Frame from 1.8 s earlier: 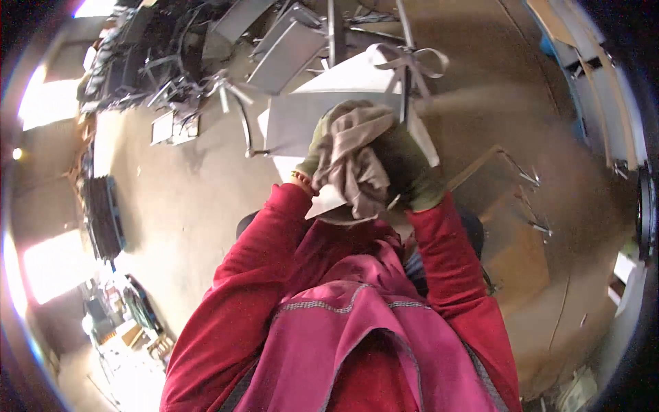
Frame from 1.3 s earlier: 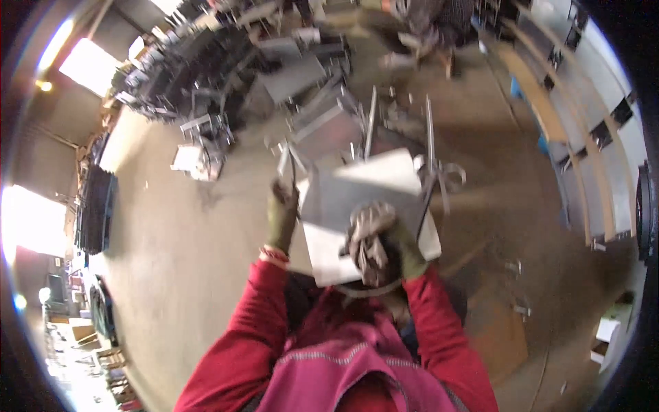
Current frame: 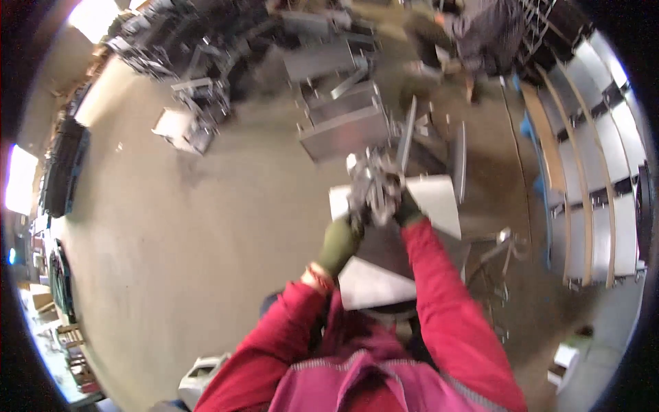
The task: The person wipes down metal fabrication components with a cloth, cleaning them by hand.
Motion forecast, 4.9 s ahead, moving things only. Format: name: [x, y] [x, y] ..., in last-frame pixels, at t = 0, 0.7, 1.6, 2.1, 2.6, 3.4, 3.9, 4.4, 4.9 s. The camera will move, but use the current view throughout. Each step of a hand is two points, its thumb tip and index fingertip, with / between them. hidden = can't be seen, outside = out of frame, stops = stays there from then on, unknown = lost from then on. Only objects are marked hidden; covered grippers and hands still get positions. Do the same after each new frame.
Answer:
beige wiping cloth: [375, 191] [385, 154] [370, 184] [383, 196] [381, 183] [375, 189] [370, 191] [377, 189] [383, 184]
gray metal rack with bow ornaments: [389, 239] [403, 247] [389, 249] [386, 256] [392, 253] stops
left hand: [360, 215]/[359, 222] [371, 210]/[371, 224] [368, 209]/[368, 226] [370, 211]/[370, 220] [369, 212]/[369, 229] [370, 212]/[368, 224] [370, 213]/[366, 225] [375, 214]/[368, 226] [369, 212]/[367, 227]
right hand: [387, 170]/[365, 170] [407, 167]/[399, 154] [377, 167]/[368, 159] [393, 195]/[391, 184] [380, 179]/[378, 179] [378, 191]/[378, 179] [373, 199]/[376, 184] [377, 201]/[381, 184] [375, 190]/[379, 172]

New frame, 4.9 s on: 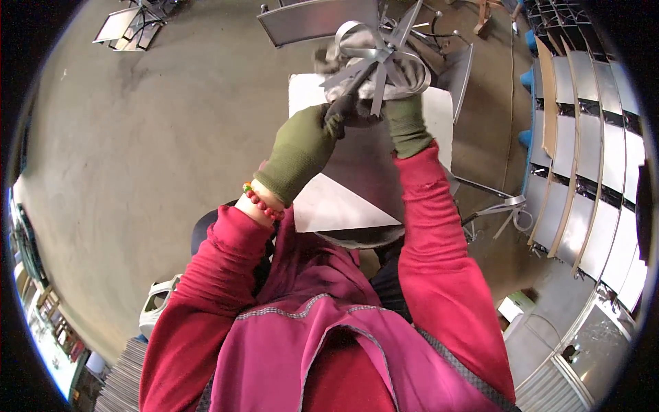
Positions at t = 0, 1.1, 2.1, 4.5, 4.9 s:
beige wiping cloth: [369, 74] [358, 82] [338, 202] [417, 297] [441, 290]
gray metal rack with bow ornaments: [371, 167] [372, 172] [409, 185] [384, 317] [391, 312]
left hand: [343, 108]/[336, 128] [348, 112]/[340, 123] [337, 176]/[348, 158] [381, 340]/[367, 333] [433, 343]/[407, 326]
right hand: [355, 81]/[367, 58] [370, 90]/[367, 73] [328, 199]/[330, 180] [446, 283]/[447, 286] [457, 283]/[456, 271]

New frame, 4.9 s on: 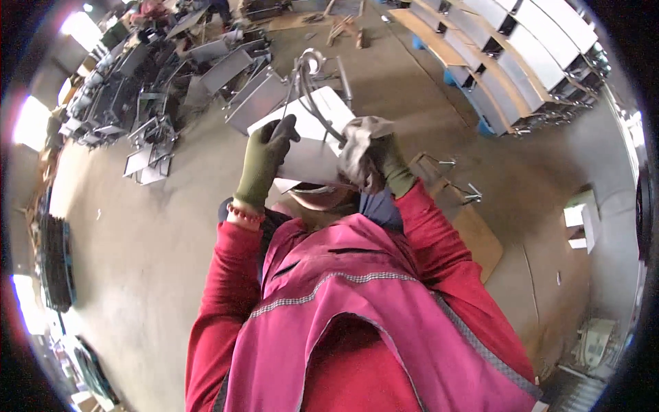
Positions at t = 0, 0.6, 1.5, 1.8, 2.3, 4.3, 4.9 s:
beige wiping cloth: [360, 150] [374, 146] [289, 179] [272, 184] [251, 232] [251, 254] [245, 254]
gray metal rack with bow ornaments: [309, 160] [303, 165] [320, 144] [341, 166] [319, 216] stops
left hand: [291, 122]/[296, 140] [294, 122]/[289, 136] [248, 131]/[252, 127] [252, 135]/[255, 123] [236, 185]/[243, 175] [203, 228]/[202, 225] [203, 204]/[216, 204]
right hand: [354, 133]/[352, 132] [369, 131]/[378, 134] [284, 140]/[278, 152] [275, 140]/[259, 130] [239, 226]/[237, 222] [252, 236]/[244, 241] [251, 237]/[246, 242]

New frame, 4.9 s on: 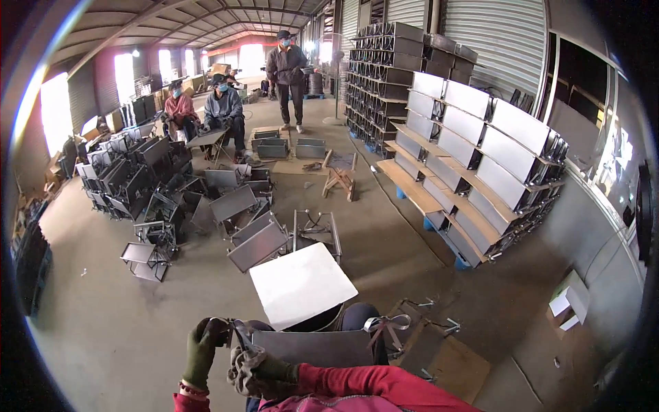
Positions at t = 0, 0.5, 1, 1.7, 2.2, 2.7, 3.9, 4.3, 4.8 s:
beige wiping cloth: [246, 371] [244, 372] [245, 368] [251, 370] [261, 376] [250, 354] stops
gray metal rack with bow ornaments: [311, 348] [309, 349] [308, 345] [319, 353] [320, 353] [329, 347] [316, 348] [309, 347] [315, 347]
left hand: [215, 322]/[225, 326] [214, 322]/[225, 329] [213, 321]/[225, 332] [234, 331]/[247, 325] [246, 342]/[251, 331] [256, 347]/[246, 329] [253, 339]/[241, 319] [264, 346]/[248, 317] [251, 337]/[239, 319]
right hand: [253, 359]/[248, 361] [244, 359]/[238, 360] [252, 356]/[244, 359] [254, 367]/[253, 365] [255, 368]/[250, 363] [246, 335]/[245, 329] [248, 325]/[241, 316] [243, 329]/[250, 313] [246, 332]/[242, 321]

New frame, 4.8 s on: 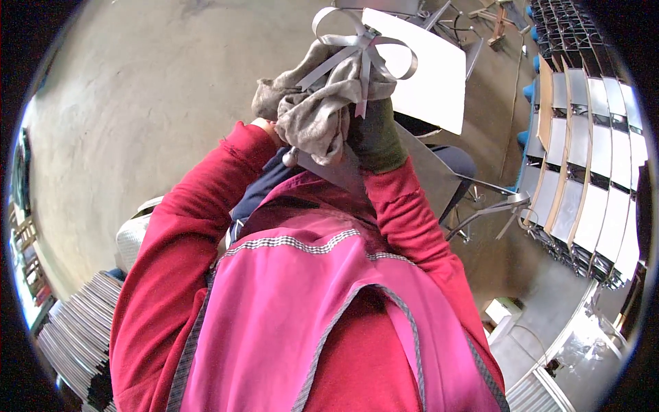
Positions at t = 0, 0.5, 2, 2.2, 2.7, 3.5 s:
beige wiping cloth: [314, 108] [312, 129] [322, 120] [296, 131] [314, 119] [285, 158]
gray metal rack with bow ornaments: [410, 170] [400, 165] [407, 172] [391, 164] [407, 164] [385, 162]
left hand: [332, 90]/[329, 54] [308, 95]/[316, 78] [282, 104]/[286, 87] [251, 111]/[258, 98] [308, 94]/[315, 82] [296, 74]/[307, 73]
right hand: [333, 81]/[334, 59] [311, 118]/[311, 97] [349, 83]/[326, 66] [306, 102]/[306, 76] [314, 97]/[307, 83] [288, 138]/[279, 123]

